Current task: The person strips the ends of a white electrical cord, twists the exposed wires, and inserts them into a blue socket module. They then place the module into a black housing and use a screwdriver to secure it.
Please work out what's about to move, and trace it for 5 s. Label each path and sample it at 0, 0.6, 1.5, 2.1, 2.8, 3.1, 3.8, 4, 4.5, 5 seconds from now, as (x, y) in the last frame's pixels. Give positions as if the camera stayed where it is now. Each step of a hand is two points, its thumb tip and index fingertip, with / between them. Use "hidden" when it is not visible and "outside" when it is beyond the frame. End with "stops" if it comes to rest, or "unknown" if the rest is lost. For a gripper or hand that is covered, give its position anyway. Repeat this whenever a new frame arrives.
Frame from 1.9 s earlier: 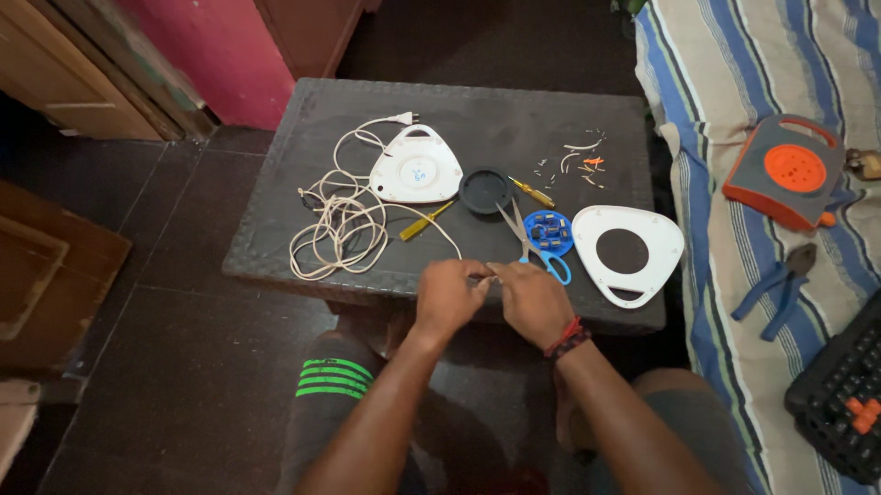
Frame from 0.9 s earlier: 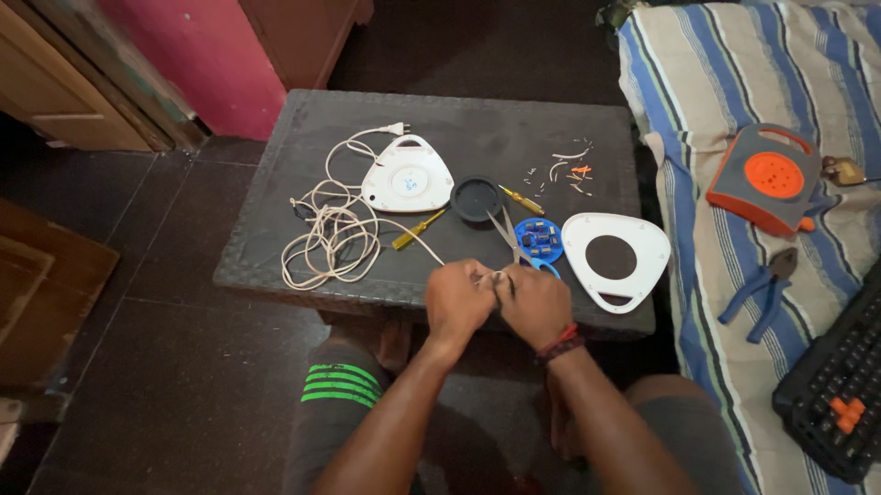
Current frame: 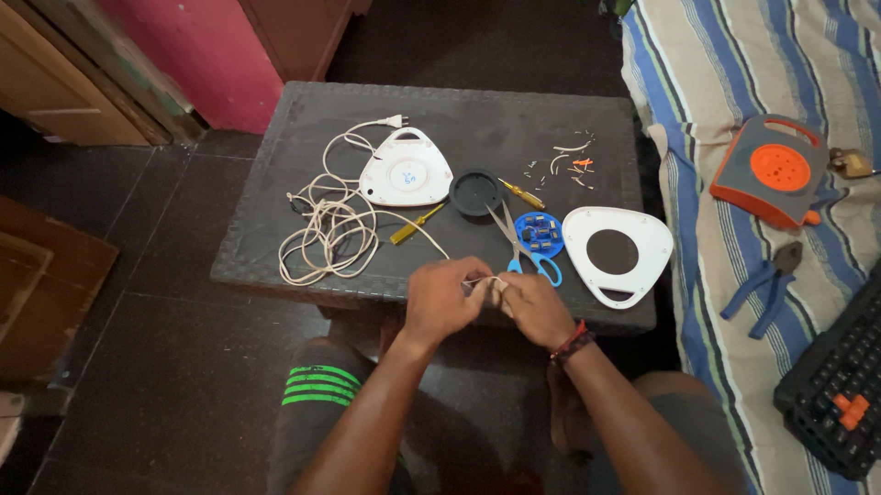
left hand: (490, 280)/(488, 272) (500, 271)/(480, 283) (492, 261)/(503, 274) (476, 271)/(479, 265) (473, 281)/(473, 278) (470, 271)/(471, 277) (475, 282)/(473, 277) (471, 278)/(472, 274) (482, 286)/(484, 289) (492, 280)/(485, 298)
right hand: (507, 287)/(502, 301) (509, 270)/(498, 292) (522, 261)/(511, 268) (490, 273)/(483, 279) (492, 272)/(487, 275) (489, 277)/(486, 275) (487, 278)/(488, 278) (490, 278)/(490, 278) (489, 276)/(487, 291) (490, 250)/(492, 282)

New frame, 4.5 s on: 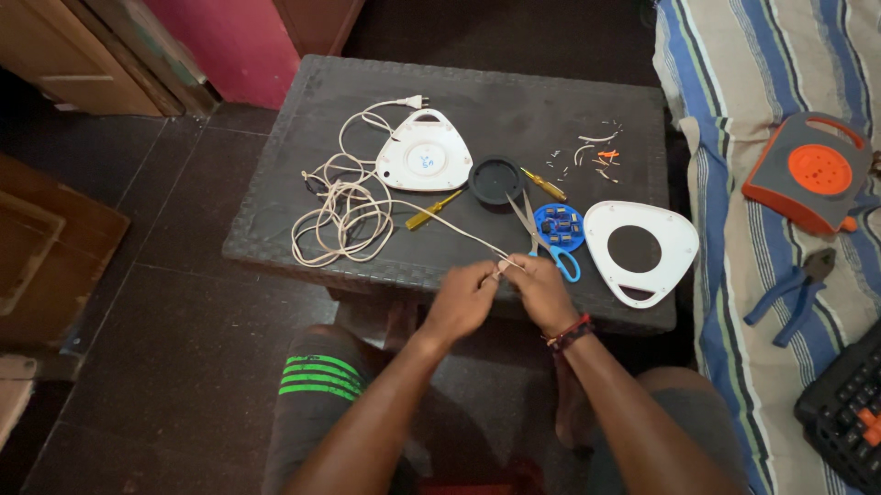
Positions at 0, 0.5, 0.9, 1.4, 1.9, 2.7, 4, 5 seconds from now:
left hand: (496, 274)/(497, 278) (507, 269)/(499, 287) (513, 267)/(503, 284) (511, 266)/(505, 286) (514, 270)/(506, 287) (513, 274)/(513, 292) (556, 198)/(554, 205) (501, 285)/(499, 282)
right hand: (503, 265)/(500, 280) (507, 238)/(507, 271) (521, 230)/(517, 260) (526, 232)/(524, 265) (539, 229)/(531, 263) (600, 216)/(587, 255) (579, 219)/(563, 213) (513, 281)/(508, 269)

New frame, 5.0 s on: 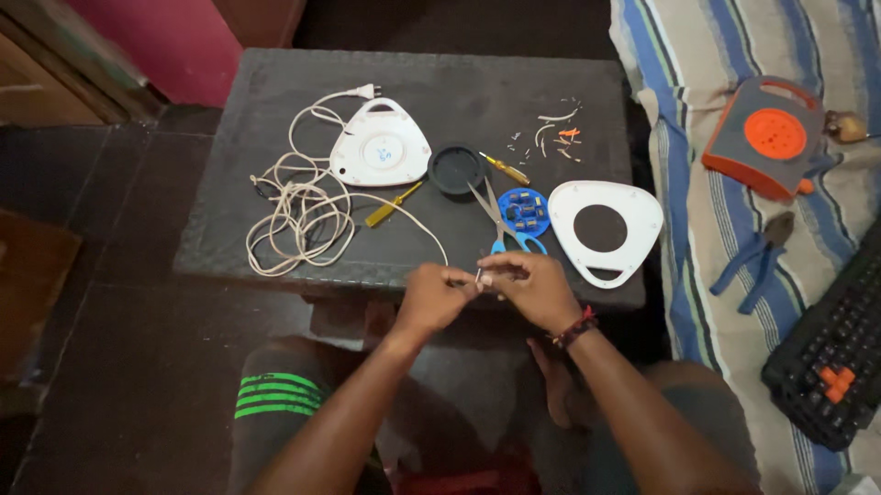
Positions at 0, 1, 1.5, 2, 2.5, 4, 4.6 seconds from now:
left hand: (477, 283)/(475, 279) (479, 279)/(483, 279) (482, 271)/(485, 271) (481, 272)/(485, 273) (486, 265)/(485, 270) (493, 257)/(495, 256) (501, 263)/(505, 261)
right hand: (488, 277)/(483, 265) (494, 275)/(492, 266) (500, 265)/(495, 257) (496, 277)/(489, 265) (503, 264)/(506, 259) (510, 257)/(501, 258) (513, 256)/(508, 257)

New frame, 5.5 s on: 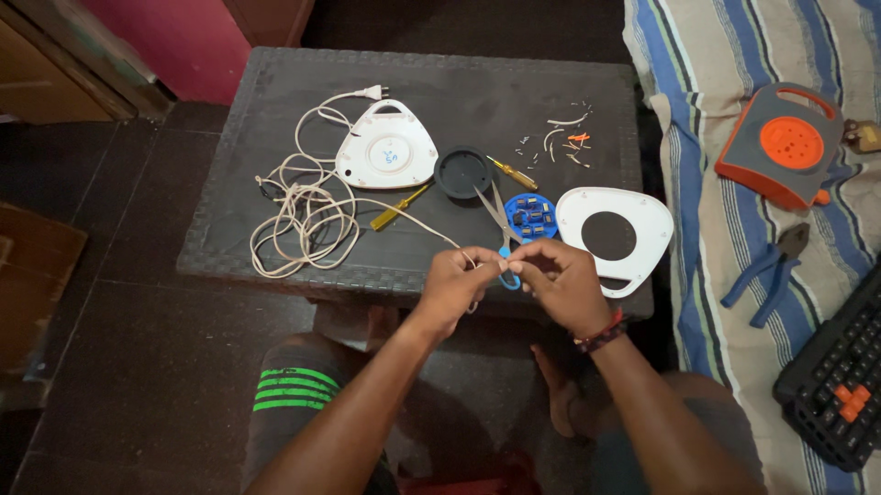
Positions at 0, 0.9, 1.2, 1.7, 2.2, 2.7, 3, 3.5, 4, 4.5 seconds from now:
left hand: (502, 265)/(501, 267) (494, 265)/(494, 264) (497, 269)/(499, 273) (501, 283)/(501, 280) (499, 286)/(496, 274) (512, 260)/(509, 258) (508, 261)/(514, 253) (508, 258)/(507, 256) stops
right hand: (512, 266)/(510, 260) (519, 273)/(511, 272) (510, 272)/(509, 263) (518, 282)/(511, 293) (493, 272)/(492, 262) (519, 257)/(513, 249) (523, 255)/(521, 250) (519, 260)/(520, 253) (522, 255)/(527, 253) (522, 256)/(519, 249)

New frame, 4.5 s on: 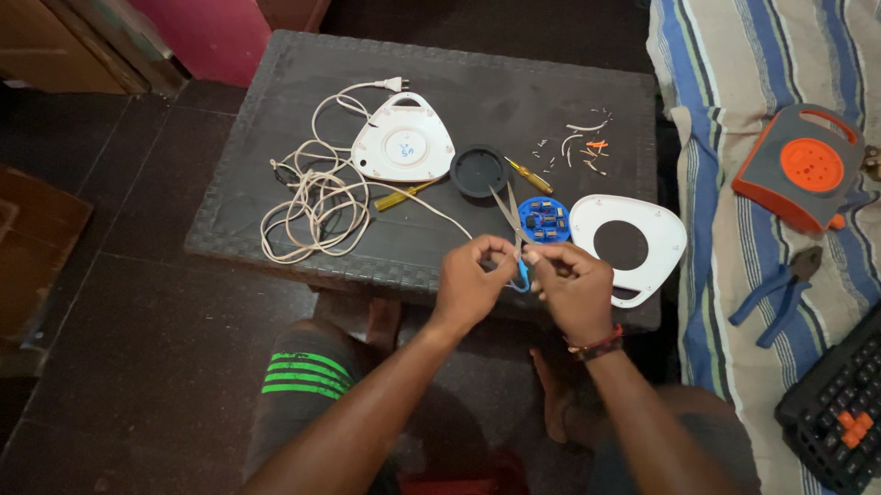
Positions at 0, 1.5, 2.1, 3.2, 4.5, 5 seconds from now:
left hand: (515, 257)/(514, 255) (518, 259)/(523, 264) (516, 262)/(518, 266) (509, 261)/(508, 259) (504, 273)/(509, 277) (516, 270)/(520, 267)
right hand: (531, 259)/(529, 251) (531, 258)/(530, 256) (529, 263)/(526, 258) (524, 266)/(523, 257) (526, 270)/(524, 263) (532, 275)/(525, 281)

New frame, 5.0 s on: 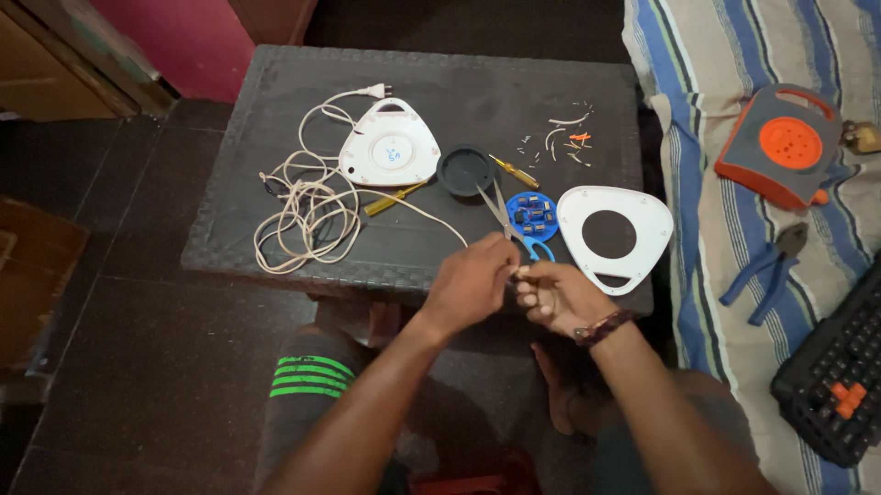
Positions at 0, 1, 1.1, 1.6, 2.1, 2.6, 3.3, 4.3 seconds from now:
blue-handled scissors: (507, 227) (507, 227) (507, 227) (507, 227) (507, 227) (514, 221) (523, 242) (397, 235)
left hand: (508, 265)/(512, 261) (501, 246)/(499, 244) (486, 230)/(486, 231) (480, 226)/(480, 228) (462, 222)/(460, 208) (547, 261)/(564, 235) (535, 240)/(522, 227) (446, 239)/(444, 189)
right hand: (526, 269)/(519, 276) (530, 252)/(517, 266) (535, 249)/(524, 258) (484, 250)/(487, 254) (501, 232)/(499, 240) (587, 240)/(577, 238) (580, 239)/(566, 242) (571, 249)/(567, 238)

